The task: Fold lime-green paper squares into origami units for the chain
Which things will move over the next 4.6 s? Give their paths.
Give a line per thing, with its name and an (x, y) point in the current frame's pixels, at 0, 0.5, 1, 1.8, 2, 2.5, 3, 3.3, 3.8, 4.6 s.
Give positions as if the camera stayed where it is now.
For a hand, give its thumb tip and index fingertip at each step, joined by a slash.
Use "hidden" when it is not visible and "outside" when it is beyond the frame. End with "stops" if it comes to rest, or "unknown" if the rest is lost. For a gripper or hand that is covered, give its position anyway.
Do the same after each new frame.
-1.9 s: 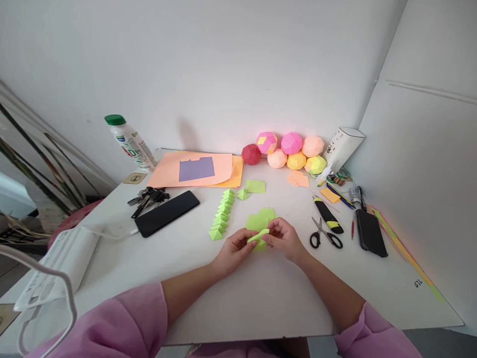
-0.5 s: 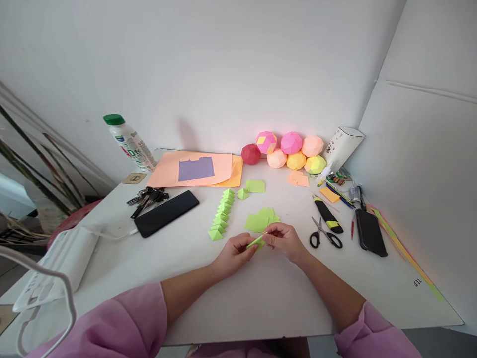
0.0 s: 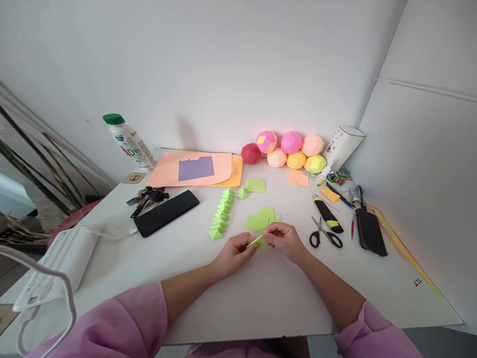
lime-green origami paper square: (257, 241) (258, 239) (255, 240) (256, 244) (256, 244) (255, 245) (256, 250) (256, 243) (257, 246) (259, 242)
left hand: (258, 245)/(262, 249) (257, 243)/(259, 249) (257, 242)/(260, 241) (255, 240)/(259, 243) (256, 240)/(260, 245) (250, 236)/(256, 247) (255, 246)/(249, 253) (250, 238)/(244, 246) (252, 241)/(247, 248) (255, 241)/(252, 245)
right hand: (264, 237)/(266, 237) (268, 230)/(267, 235) (261, 239)/(258, 238) (261, 239)/(258, 241) (261, 238)/(259, 242) (261, 239)/(259, 242) (259, 248)/(259, 251) (271, 235)/(272, 238) (265, 245)/(267, 247) (260, 238)/(268, 243)

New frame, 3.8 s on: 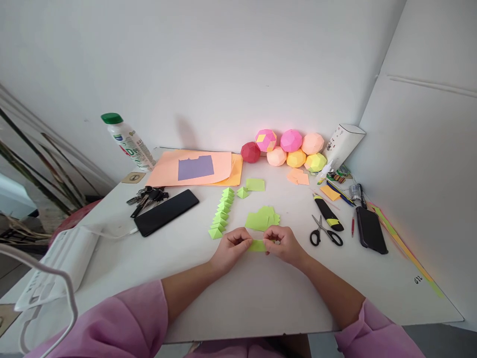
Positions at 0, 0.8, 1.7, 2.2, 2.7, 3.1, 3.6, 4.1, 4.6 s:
left hand: (253, 239)/(248, 247) (256, 239)/(252, 244) (256, 244)/(256, 234) (255, 242)/(259, 233) (257, 243)/(262, 234) (253, 241)/(258, 229) (255, 242)/(262, 233) (256, 242)/(264, 238) (257, 243)/(265, 245)

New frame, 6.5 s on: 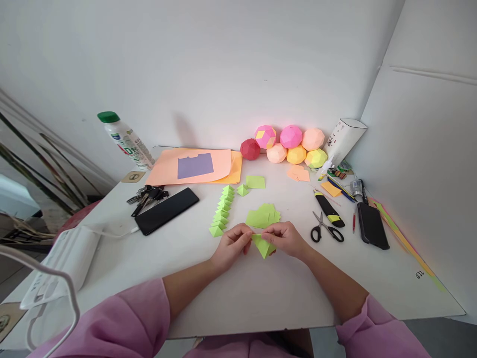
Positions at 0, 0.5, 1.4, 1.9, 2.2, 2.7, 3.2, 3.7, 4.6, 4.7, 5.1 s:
lime-green origami paper square: (262, 246) (262, 247) (261, 237) (261, 235) (261, 237) (257, 242) stops
left hand: (251, 233)/(252, 241) (254, 237)/(250, 242) (252, 232)/(248, 237) (250, 225)/(249, 228) (254, 230)/(250, 225) (253, 233)/(248, 230) (256, 237)/(257, 227) stops
right hand: (263, 236)/(262, 242) (261, 238)/(263, 244) (274, 224)/(275, 227) (266, 229)/(261, 229) (266, 227)/(260, 226) (263, 236)/(258, 232) (263, 235)/(259, 233) (263, 236)/(258, 234) (261, 238)/(258, 234) stops

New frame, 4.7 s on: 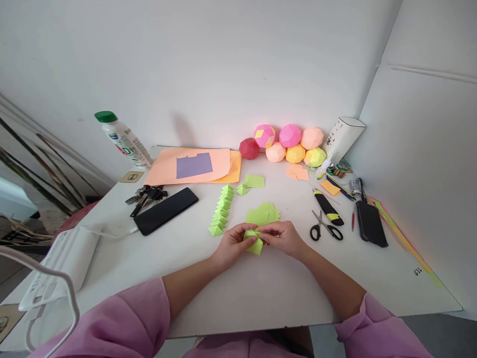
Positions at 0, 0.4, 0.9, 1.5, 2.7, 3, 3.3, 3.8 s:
left hand: (256, 237)/(257, 228) (256, 236)/(257, 229) (255, 236)/(257, 237) (255, 237)/(257, 238) (259, 241)/(256, 244) stops
right hand: (261, 236)/(257, 233) (260, 239)/(255, 234) (261, 239)/(256, 234) (260, 240)/(257, 241) (263, 244)/(265, 248) (261, 242)/(263, 247) (268, 237)/(269, 241) (264, 242)/(265, 247)

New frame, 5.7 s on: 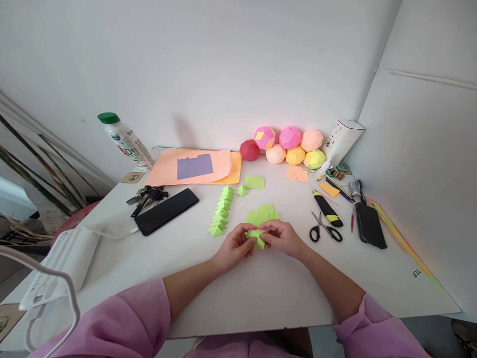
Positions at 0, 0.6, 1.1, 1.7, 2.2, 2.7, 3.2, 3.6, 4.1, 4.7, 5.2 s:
left hand: (256, 238)/(254, 232) (256, 238)/(256, 232) (255, 238)/(255, 232) (256, 239)/(255, 233) (256, 238)/(257, 231) (258, 238)/(256, 234) (257, 237)/(258, 232) (256, 237)/(260, 235) (256, 238)/(260, 237) (256, 237)/(259, 237) (256, 238)/(258, 241)
right hand: (261, 236)/(258, 231) (261, 236)/(259, 232) (262, 236)/(259, 233) (261, 236)/(259, 233) (262, 237)/(259, 234) (262, 238)/(259, 236) (260, 239)/(256, 236) (260, 239)/(256, 237) (260, 237)/(258, 237) (259, 237)/(258, 238) (258, 240)/(259, 241)

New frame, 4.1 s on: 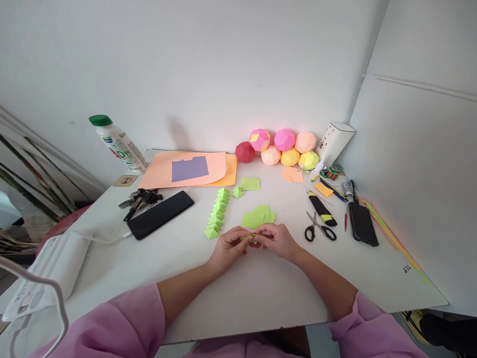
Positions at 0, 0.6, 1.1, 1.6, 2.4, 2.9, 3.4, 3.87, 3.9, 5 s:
left hand: (252, 239)/(256, 238) (252, 238)/(255, 238) (252, 239)/(254, 242) (252, 239)/(253, 242) (250, 236)/(250, 241) (248, 232)/(250, 230) (246, 231)/(249, 225) (247, 231)/(248, 224) (247, 232)/(248, 224) (247, 233)/(253, 227)

